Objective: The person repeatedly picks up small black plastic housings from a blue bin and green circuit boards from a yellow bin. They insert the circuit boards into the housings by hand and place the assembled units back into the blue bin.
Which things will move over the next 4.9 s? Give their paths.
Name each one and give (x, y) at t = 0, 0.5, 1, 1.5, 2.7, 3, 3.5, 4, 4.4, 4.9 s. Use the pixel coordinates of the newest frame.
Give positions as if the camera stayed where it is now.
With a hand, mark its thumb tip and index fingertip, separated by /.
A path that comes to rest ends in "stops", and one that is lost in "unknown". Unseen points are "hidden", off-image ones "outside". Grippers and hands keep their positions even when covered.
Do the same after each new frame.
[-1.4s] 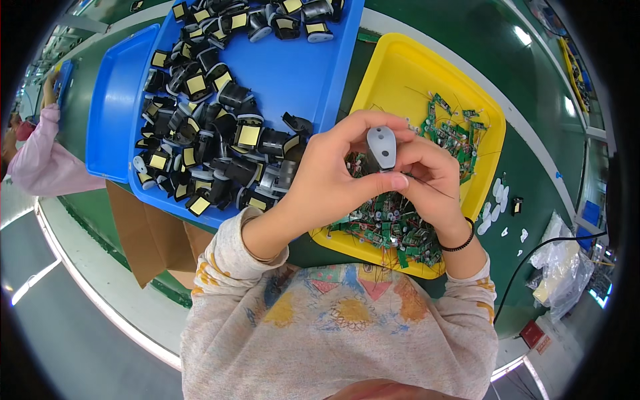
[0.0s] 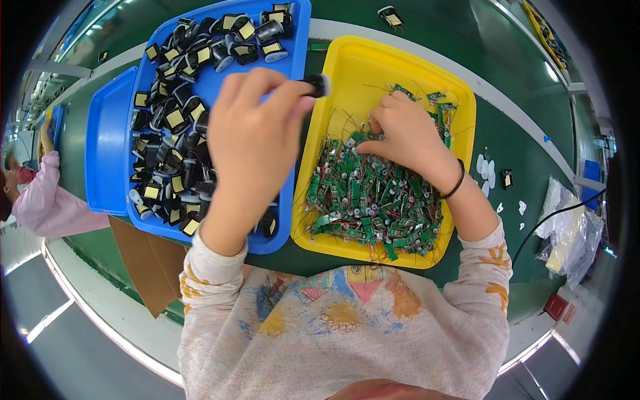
black plastic housing with grey cap: (315, 86) (362, 112) (367, 127) (373, 123) (361, 125) (351, 127) (354, 127) (359, 133) (348, 134) (332, 134)
green circuit board with wires: hidden (386, 120) (391, 152) (413, 157) (376, 144) (373, 143) (372, 151) (370, 162) (359, 162) (353, 139)
left hand: (302, 102)/(302, 94) (354, 143)/(354, 118) (344, 128)/(355, 137) (368, 162)/(364, 121) (359, 155)/(353, 130) (356, 163)/(342, 135) (356, 161)/(346, 135) (346, 157)/(346, 139) (337, 153)/(336, 136) (343, 154)/(327, 125)
right hand: (372, 138)/(383, 129) (407, 112)/(386, 110) (403, 143)/(386, 135) (426, 140)/(410, 140) (374, 158)/(374, 135) (368, 150)/(375, 136) (364, 153)/(375, 143) (355, 163)/(366, 154) (354, 167)/(359, 153) (368, 148)/(362, 136)

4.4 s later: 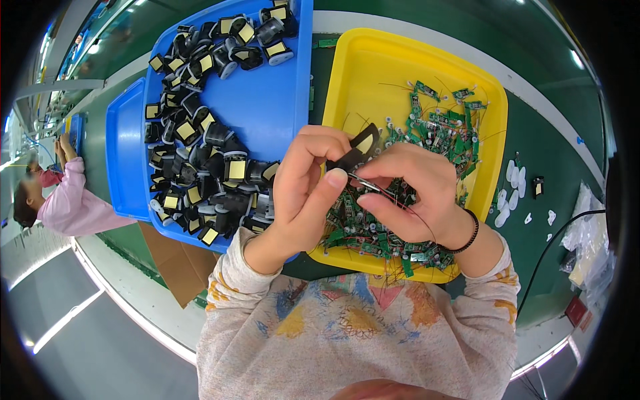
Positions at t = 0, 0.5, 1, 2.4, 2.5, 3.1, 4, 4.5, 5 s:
black plastic housing with grey cap: (356, 153) (340, 151) (347, 147) (348, 149) (348, 149) (340, 157) (412, 7) (387, 4) (387, 4)
green circuit board with wires: (368, 185) (363, 159) (369, 156) (359, 165) (359, 165) hidden hidden hidden hidden
black plastic housing with grey cap: hidden hidden hidden hidden hidden hidden hidden (252, 98) (279, 94)
left hand: (343, 176)/(342, 156) (353, 172)/(332, 143) (350, 159)/(337, 119) (348, 172)/(351, 126) (348, 173)/(351, 127) (361, 175)/(362, 127) (233, 112)/(205, 106) (262, 109)/(251, 97) (275, 110)/(266, 84)
right hand: (364, 189)/(368, 176) (379, 169)/(373, 154) (375, 164)/(377, 156) (363, 181)/(374, 172) (364, 183)/(374, 172) (363, 187)/(365, 177) (426, 17)/(425, 11) (440, 77)/(441, 63) (397, 104)/(402, 93)

